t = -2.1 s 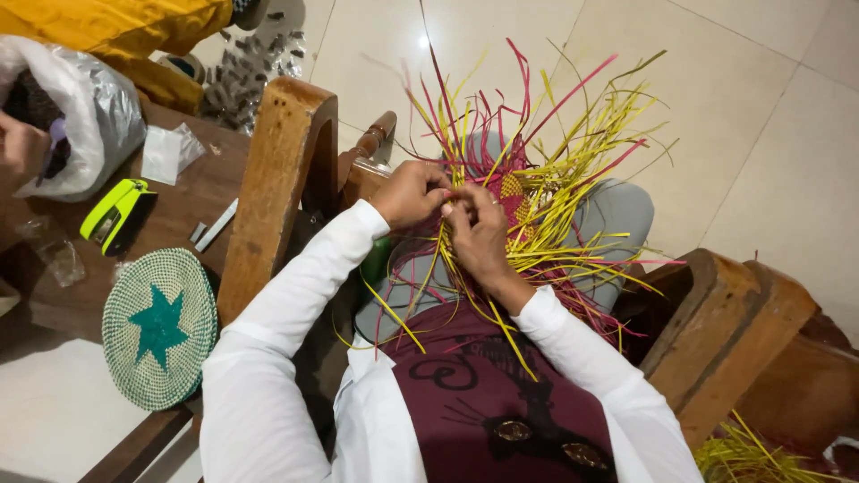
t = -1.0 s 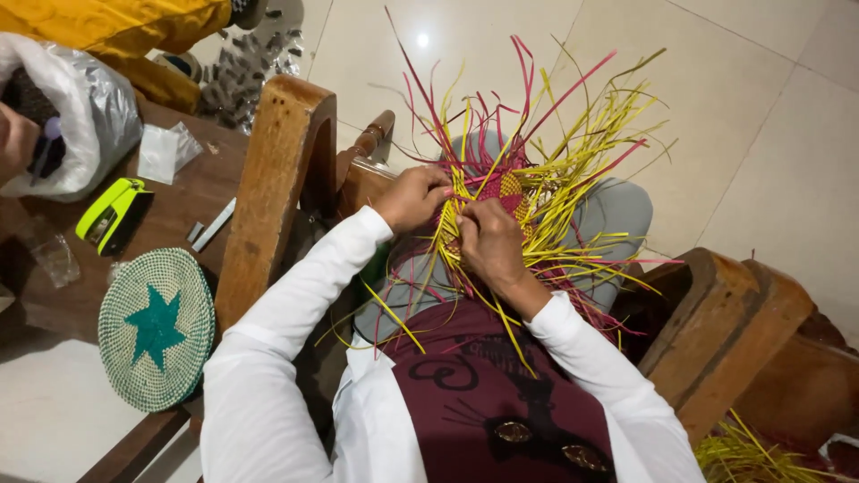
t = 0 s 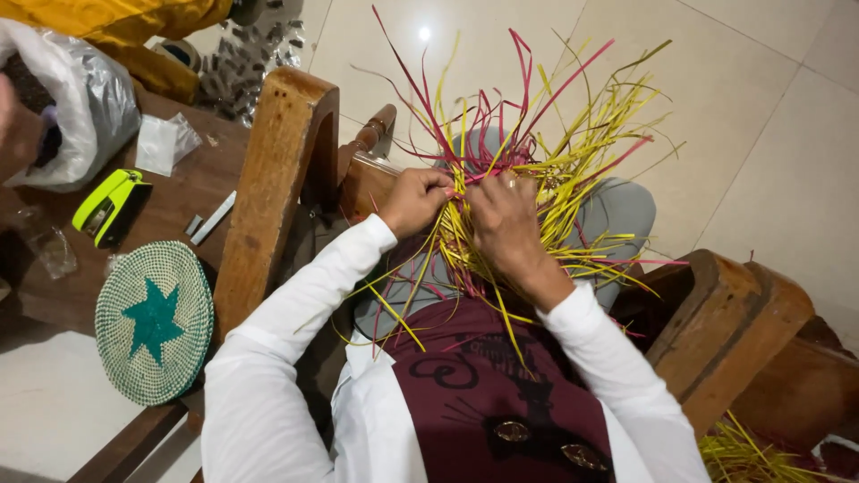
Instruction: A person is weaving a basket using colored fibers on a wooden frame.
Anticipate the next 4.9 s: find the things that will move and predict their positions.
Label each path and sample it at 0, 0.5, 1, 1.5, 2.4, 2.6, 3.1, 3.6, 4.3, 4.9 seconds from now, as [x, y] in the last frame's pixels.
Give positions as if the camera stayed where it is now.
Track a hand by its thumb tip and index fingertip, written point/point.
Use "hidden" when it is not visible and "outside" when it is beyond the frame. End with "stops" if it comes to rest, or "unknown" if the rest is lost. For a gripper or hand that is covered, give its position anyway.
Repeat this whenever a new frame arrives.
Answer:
left hand: [449, 192]/[457, 191] [453, 194]/[452, 193] [453, 192]/[454, 189] [451, 192]/[452, 186] [454, 197]/[453, 194] [451, 195]/[452, 197] [452, 193]/[453, 193] [453, 198]/[454, 202] [456, 203]/[451, 192] [457, 208]/[460, 197]
right hand: [474, 203]/[470, 203] [458, 155]/[454, 154] [456, 202]/[456, 193] [457, 202]/[457, 190] [429, 256]/[423, 247] [471, 227]/[477, 218] [457, 237]/[455, 232] [473, 197]/[474, 199] [464, 201]/[482, 178] [459, 207]/[463, 195]

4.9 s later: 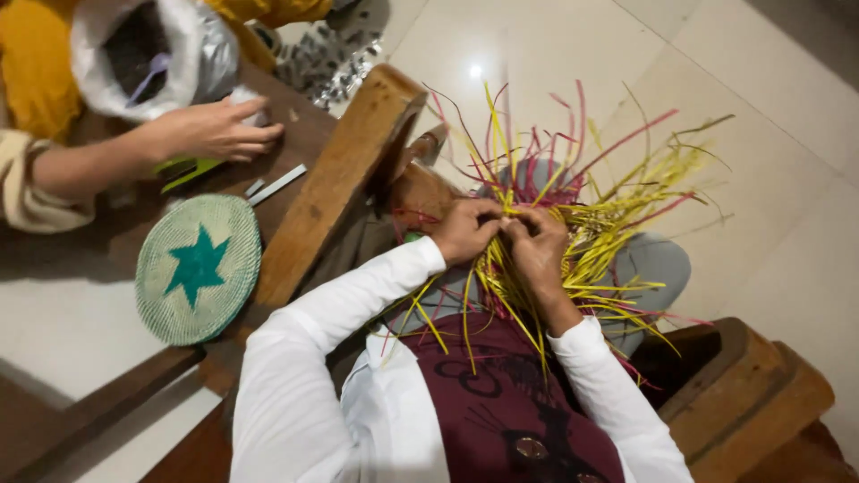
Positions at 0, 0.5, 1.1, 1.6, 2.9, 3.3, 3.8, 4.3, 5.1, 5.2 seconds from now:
left hand: [498, 224]/[503, 213] [486, 218]/[486, 219] [487, 214]/[484, 219] [491, 221]/[489, 229] [503, 219]/[502, 221] [498, 223]/[500, 219] [492, 222]/[496, 216] [488, 216]/[494, 221] [501, 230]/[486, 231] [499, 226]/[489, 228]
right hand: [502, 223]/[508, 211] [477, 273]/[486, 273] [497, 247]/[507, 240] [504, 237]/[504, 231] [501, 217]/[501, 215] [512, 215]/[506, 216] [496, 223]/[504, 221] [504, 245]/[501, 245] [513, 217]/[514, 221] [520, 209]/[518, 212]

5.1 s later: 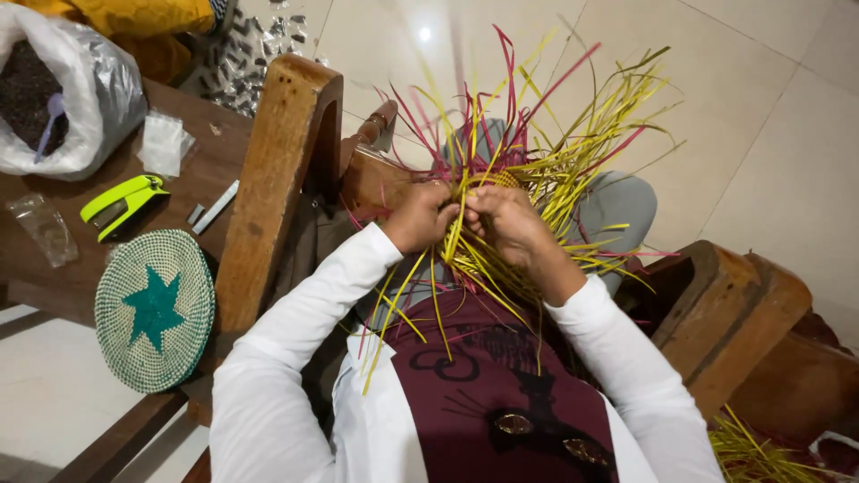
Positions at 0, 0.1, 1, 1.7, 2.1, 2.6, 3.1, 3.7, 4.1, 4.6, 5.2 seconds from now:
left hand: [462, 209]/[448, 213] [459, 206]/[450, 209] [464, 203]/[456, 198] [458, 208]/[454, 208] [455, 200]/[452, 199] [459, 201]/[457, 211] [460, 201]/[454, 206] [460, 200]/[463, 202] [466, 200]/[466, 204] [460, 214]/[460, 213] [465, 202]/[458, 205]
right hand: [469, 195]/[471, 198] [471, 186]/[470, 190] [457, 223]/[458, 220] [469, 203]/[468, 195] [449, 253]/[447, 252] [472, 236]/[479, 228] [477, 232]/[482, 230] [470, 241]/[479, 232] [475, 236]/[478, 235] [482, 191]/[476, 193] [452, 238]/[454, 244]

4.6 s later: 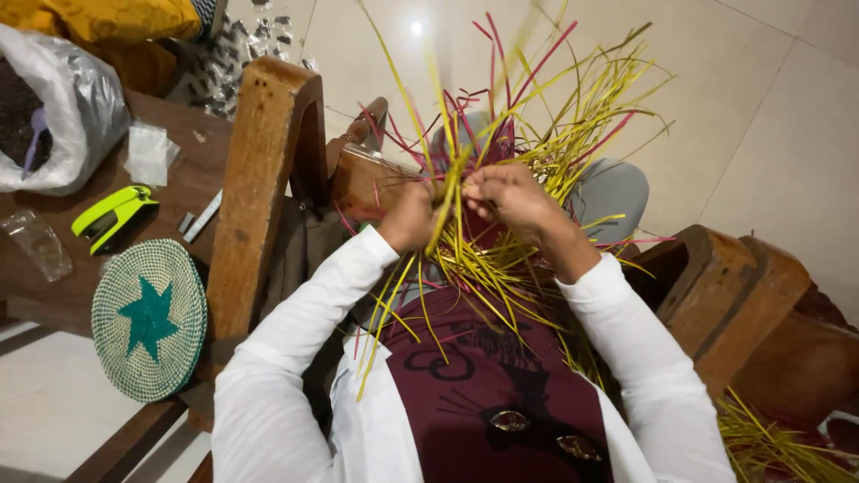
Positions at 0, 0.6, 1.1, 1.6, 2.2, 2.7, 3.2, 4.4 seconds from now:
left hand: [452, 210]/[452, 209] [457, 198]/[451, 202] [448, 198]/[445, 204] [452, 210]/[440, 211] [445, 206]/[445, 206] [451, 205]/[446, 197] [452, 214]/[434, 223] [446, 206]/[442, 206]
right hand: [472, 187]/[466, 189] [445, 235]/[447, 241] [470, 236]/[469, 243] [463, 201]/[456, 198] [454, 214]/[434, 206] [465, 213]/[464, 205] [457, 211]/[453, 199] [387, 272]/[380, 272]

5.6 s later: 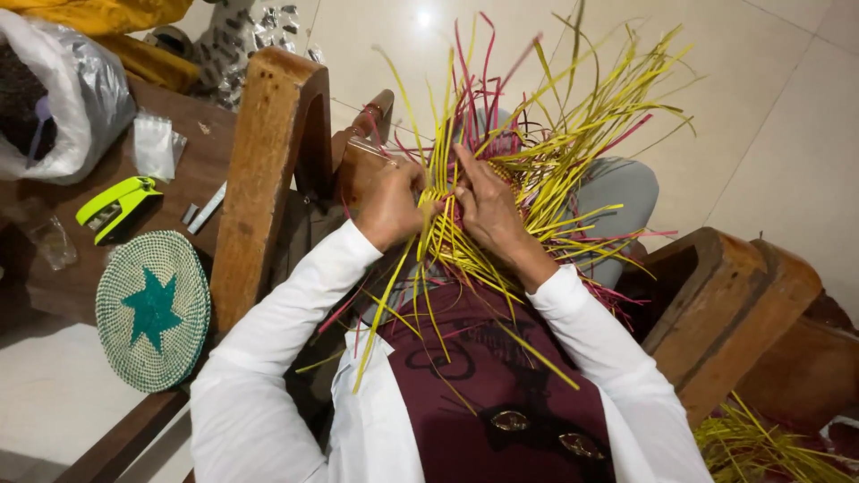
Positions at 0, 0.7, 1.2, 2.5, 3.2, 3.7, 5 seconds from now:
left hand: [438, 208]/[419, 193] [423, 198]/[416, 199] [422, 186]/[421, 185] [446, 196]/[452, 192] [443, 198]/[450, 194] stops
right hand: [460, 188]/[454, 144] [458, 202]/[452, 156] [456, 200]/[449, 158] [455, 188]/[454, 184] [450, 190]/[451, 180] [460, 195]/[456, 197] [452, 194]/[455, 192]

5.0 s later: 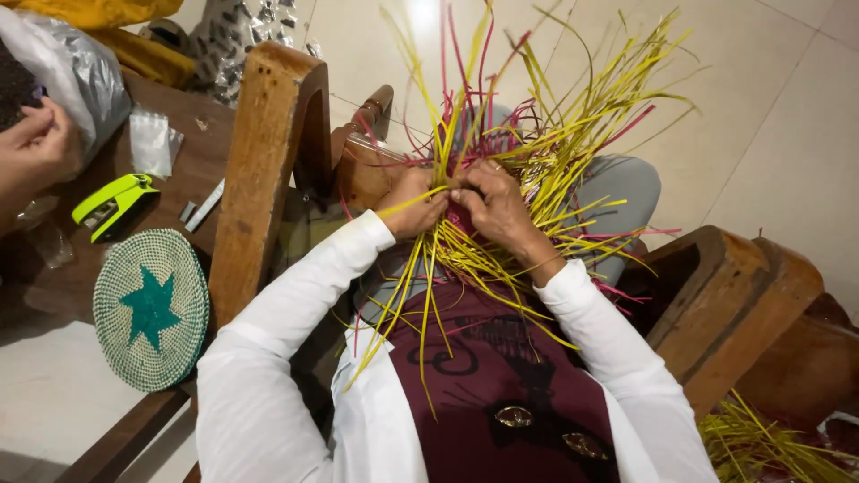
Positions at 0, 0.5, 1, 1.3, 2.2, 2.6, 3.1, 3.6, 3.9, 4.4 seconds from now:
left hand: [446, 196]/[450, 198] [449, 200]/[450, 199] [467, 191]/[446, 203] [448, 194]/[451, 193] [425, 187]/[425, 189] [420, 186]/[424, 192] [420, 193]/[426, 193] [422, 197]/[431, 193] [424, 195]/[430, 195] [429, 196]/[431, 195]
right hand: [453, 192]/[457, 190] [452, 190]/[451, 180] [456, 188]/[451, 181] [453, 194]/[451, 189] [452, 212]/[452, 198] [444, 212]/[437, 180] [432, 203]/[438, 194] [429, 195]/[431, 193] [436, 204]/[430, 207] [432, 192]/[433, 189]

